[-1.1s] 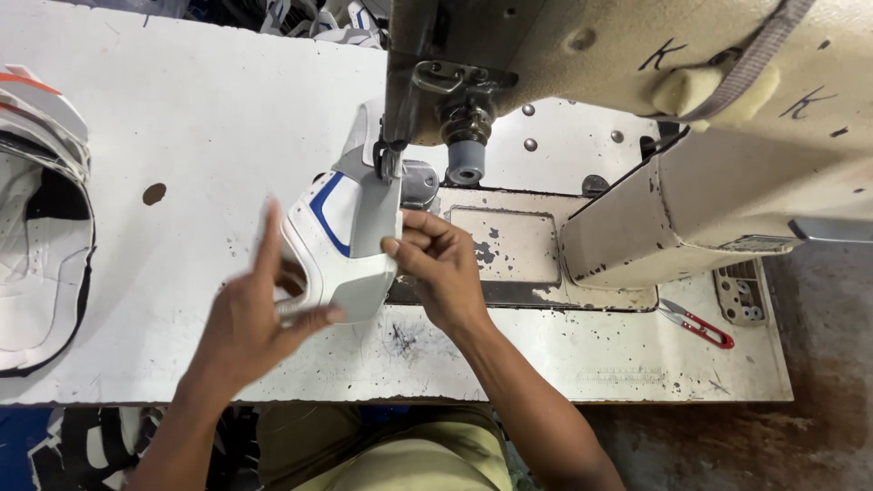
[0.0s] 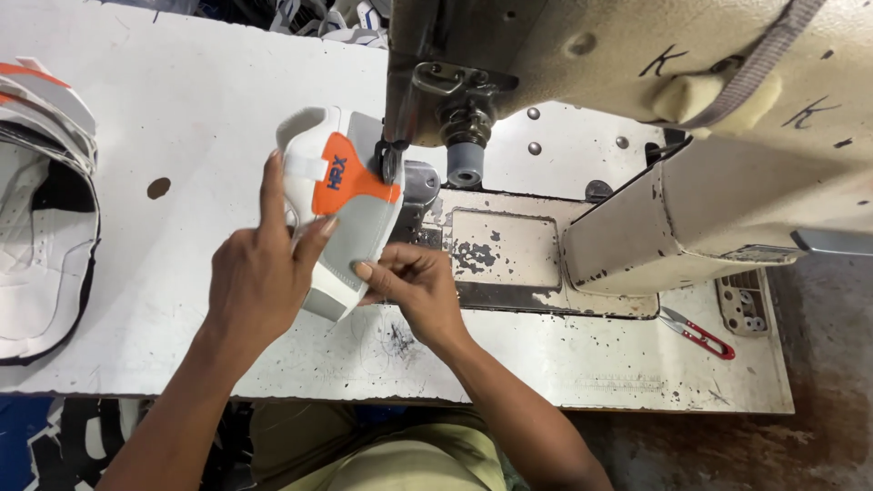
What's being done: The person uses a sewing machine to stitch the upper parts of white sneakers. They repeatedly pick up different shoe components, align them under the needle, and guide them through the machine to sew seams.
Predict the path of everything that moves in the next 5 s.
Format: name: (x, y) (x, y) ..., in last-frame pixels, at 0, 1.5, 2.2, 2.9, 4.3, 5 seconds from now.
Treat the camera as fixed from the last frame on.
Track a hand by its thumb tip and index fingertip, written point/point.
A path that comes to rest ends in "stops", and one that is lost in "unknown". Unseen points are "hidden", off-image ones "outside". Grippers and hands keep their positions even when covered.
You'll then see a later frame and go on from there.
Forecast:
white and grey sneaker upper with blue and orange trim: (341, 205) (361, 205) (365, 176) (398, 95) hidden hidden
black and white sneaker upper: (45, 250) (49, 247) (75, 246) (373, 233) (355, 203) (341, 175)
left hand: (331, 224)/(268, 156) (14, 322)/(19, 337) (26, 270)/(24, 226) (391, 240)/(370, 182) (347, 280)/(362, 207) (373, 220)/(363, 165)
right hand: (367, 262)/(363, 266) (377, 260)/(365, 259) (389, 231)/(392, 251) (420, 231)/(421, 243) (372, 284)/(363, 280) (388, 225)/(383, 234)

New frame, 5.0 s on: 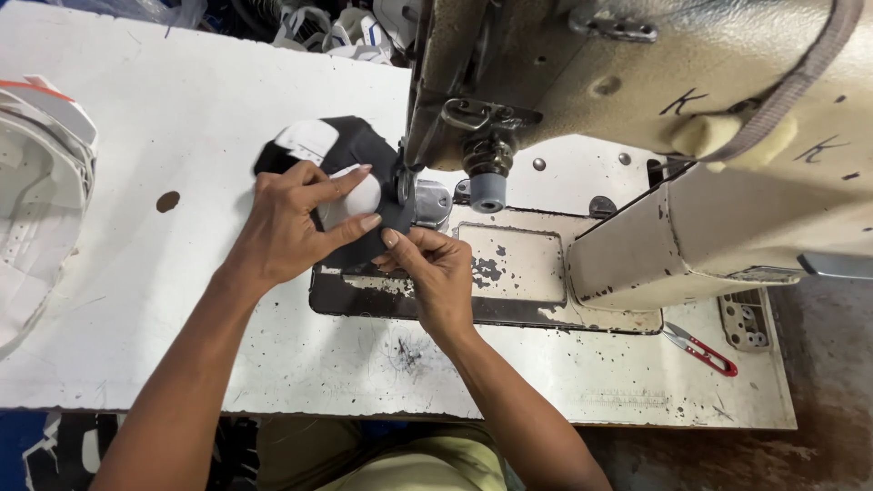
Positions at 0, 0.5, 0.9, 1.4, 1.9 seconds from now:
black and white sneaker upper: (344, 188) (333, 251) (356, 250) (352, 255) (358, 246)
left hand: (375, 232)/(366, 177) (352, 267)/(339, 208) (381, 243)/(356, 193) (336, 315)/(309, 232) (350, 209)/(341, 168)
right hand: (390, 237)/(385, 247) (382, 234)/(376, 241) (387, 329)/(384, 315) (386, 259)/(387, 242) (366, 302)/(357, 304)

